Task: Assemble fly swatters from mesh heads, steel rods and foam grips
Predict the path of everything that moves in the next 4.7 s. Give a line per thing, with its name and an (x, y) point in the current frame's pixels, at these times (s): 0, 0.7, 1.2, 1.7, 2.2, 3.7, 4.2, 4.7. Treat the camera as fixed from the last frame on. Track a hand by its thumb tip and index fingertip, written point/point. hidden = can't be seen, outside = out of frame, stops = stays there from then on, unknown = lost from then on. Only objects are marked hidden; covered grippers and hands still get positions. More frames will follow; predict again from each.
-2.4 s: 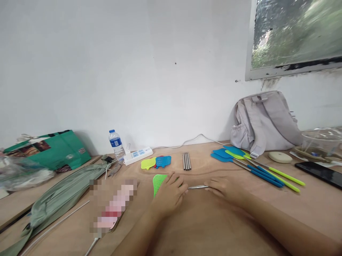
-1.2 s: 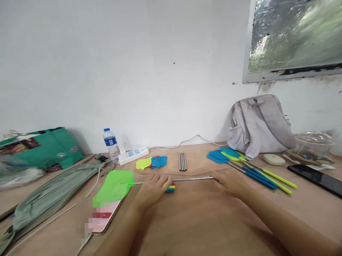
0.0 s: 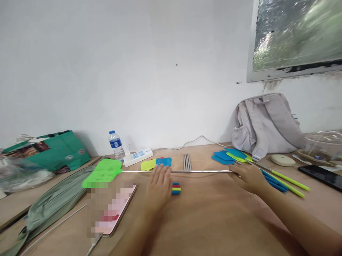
green fly swatter: (174, 171) (170, 179) (165, 179) (163, 180) (157, 176) (190, 170) (180, 174) (179, 181)
left hand: (171, 180)/(172, 172) (163, 181)/(165, 181) (156, 181)/(158, 181) (153, 180)/(156, 181) (148, 176)/(150, 173) (106, 172)/(106, 169) (116, 176)/(116, 177) (142, 175)/(140, 174)
right hand: (231, 173)/(232, 177) (230, 174)/(233, 178) (237, 173)/(237, 174) (235, 175)/(235, 175) (228, 177)/(231, 181) (263, 161)/(272, 164) (243, 167)/(249, 167) (218, 187)/(215, 182)

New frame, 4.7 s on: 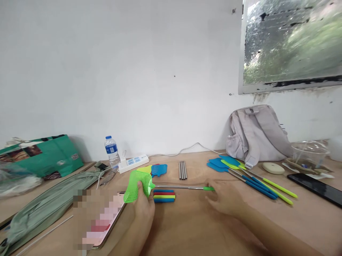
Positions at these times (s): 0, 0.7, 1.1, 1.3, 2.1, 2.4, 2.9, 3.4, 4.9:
green fly swatter: (174, 187) (174, 191) (173, 191) (171, 191) (237, 172) stops
blue mesh swatter head: (160, 169) (160, 169) (160, 169) (160, 169) (160, 169) (160, 169) (160, 169) (160, 170) (182, 195)
telescopic steel rod: (185, 170) (185, 170) (185, 170) (185, 170) (185, 170) (185, 170) (185, 170) (188, 171) (213, 181)
left hand: (138, 182)/(136, 180) (149, 184)/(146, 181) (154, 183)/(152, 178) (158, 179)/(155, 175) (158, 188)/(161, 185) (160, 192)/(167, 190) (152, 186)/(160, 176) (155, 180)/(163, 174) (202, 195)/(196, 184)
right hand: (213, 194)/(210, 189) (201, 201)/(204, 195) (197, 203)/(195, 195) (195, 206)/(190, 201) (225, 182)/(222, 177) (192, 190)/(187, 188) (189, 176)/(188, 174) (190, 177)/(190, 175) (225, 190)/(225, 194)

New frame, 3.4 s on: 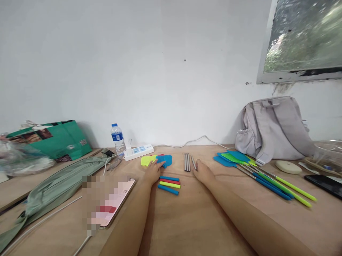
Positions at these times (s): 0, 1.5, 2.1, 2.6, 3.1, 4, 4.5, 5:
blue mesh swatter head: (165, 160) (192, 188) (178, 181) (178, 176) (206, 147) (278, 186) (276, 188) (285, 193)
telescopic steel rod: (193, 163) (222, 176) (212, 186) (212, 192) (225, 176) (221, 190) (219, 194) (221, 195)
blue foam grip: (168, 190) hidden hidden hidden hidden (191, 199) (193, 201) (188, 200)
left hand: (159, 169)/(167, 164) (210, 189)/(203, 177) (197, 188)/(191, 182) (198, 192)/(193, 184) (201, 177)/(203, 171) (190, 201)/(189, 200) (195, 204)/(195, 201) (197, 203)/(195, 199)
right hand: (195, 169)/(195, 167) (234, 185)/(232, 189) (218, 189)/(224, 197) (213, 194)/(219, 204) (219, 186)/(230, 191) (226, 184)/(225, 191) (229, 179)/(227, 195) (230, 191)/(225, 191)

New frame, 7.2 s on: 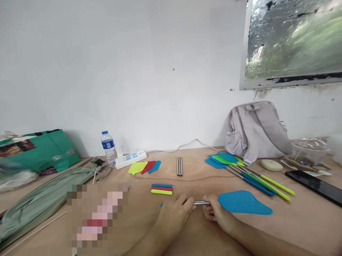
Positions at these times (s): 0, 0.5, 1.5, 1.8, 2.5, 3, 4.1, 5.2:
blue mesh swatter head: (243, 202) (241, 191) (236, 171) (225, 172) (228, 189) (227, 191) (228, 193) (204, 166)
telescopic steel rod: (202, 203) (197, 200) (206, 187) (199, 184) (201, 200) (202, 201) (205, 204) (184, 183)
blue foam grip: (177, 205) (171, 203) (184, 199) (176, 195) (181, 208) (182, 210) (189, 214) (165, 199)
left hand: (191, 207)/(192, 206) (184, 204)/(185, 203) (183, 202)/(176, 211) (173, 196)/(169, 206) (181, 213)/(177, 218) (182, 215)/(177, 219) (188, 218)/(182, 220) (173, 196)/(181, 191)

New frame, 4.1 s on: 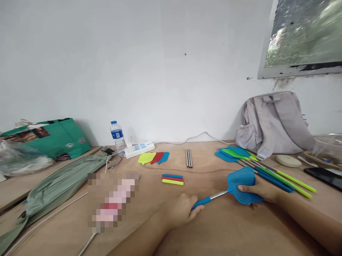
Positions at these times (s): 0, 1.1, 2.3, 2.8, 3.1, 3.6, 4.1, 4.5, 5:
blue mesh swatter head: (244, 186) (217, 158) (230, 137) (215, 141) (219, 140) (222, 142) (174, 140) (164, 150) (156, 153)
telescopic steel rod: (218, 195) (195, 174) (218, 165) (214, 172) (215, 172) (216, 172) (196, 156) (202, 155) (204, 154)
blue foam grip: (201, 203) (176, 188) (214, 182) (215, 190) (216, 190) (216, 191) (206, 162) (216, 158) (225, 155)
left hand: (201, 208)/(194, 209) (185, 186)/(192, 181) (198, 189)/(195, 180) (216, 132)/(215, 122) (222, 141)/(225, 131) (223, 142)/(228, 134) (177, 135)/(170, 134) (196, 155)/(196, 152) (190, 157)/(186, 162)
right hand: (237, 189)/(238, 190) (239, 173)/(230, 172) (210, 148)/(219, 161) (202, 162)/(211, 164) (206, 157)/(214, 163) (208, 158)/(216, 164) (198, 163)/(197, 167) (208, 160)/(212, 162) (219, 154)/(220, 156)

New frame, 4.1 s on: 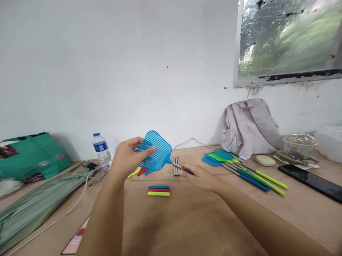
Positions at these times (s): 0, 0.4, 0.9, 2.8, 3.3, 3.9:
blue mesh swatter head: (155, 151) (146, 163) (139, 166) (67, 179) (76, 159) (67, 176)
telescopic steel rod: (177, 166) (184, 165) (188, 163) (173, 158) (174, 155) (166, 160)
blue foam grip: (189, 171) (198, 166) (208, 162) (239, 146) (222, 154) (225, 151)
left hand: (156, 148)/(151, 146) (177, 165)/(178, 162) (172, 167)/(169, 172) unknown
right hand: (180, 173)/(180, 177) (191, 168)/(195, 171) (202, 161)/(204, 163) (231, 143)/(234, 147) (216, 153)/(217, 154) (218, 151)/(220, 151)

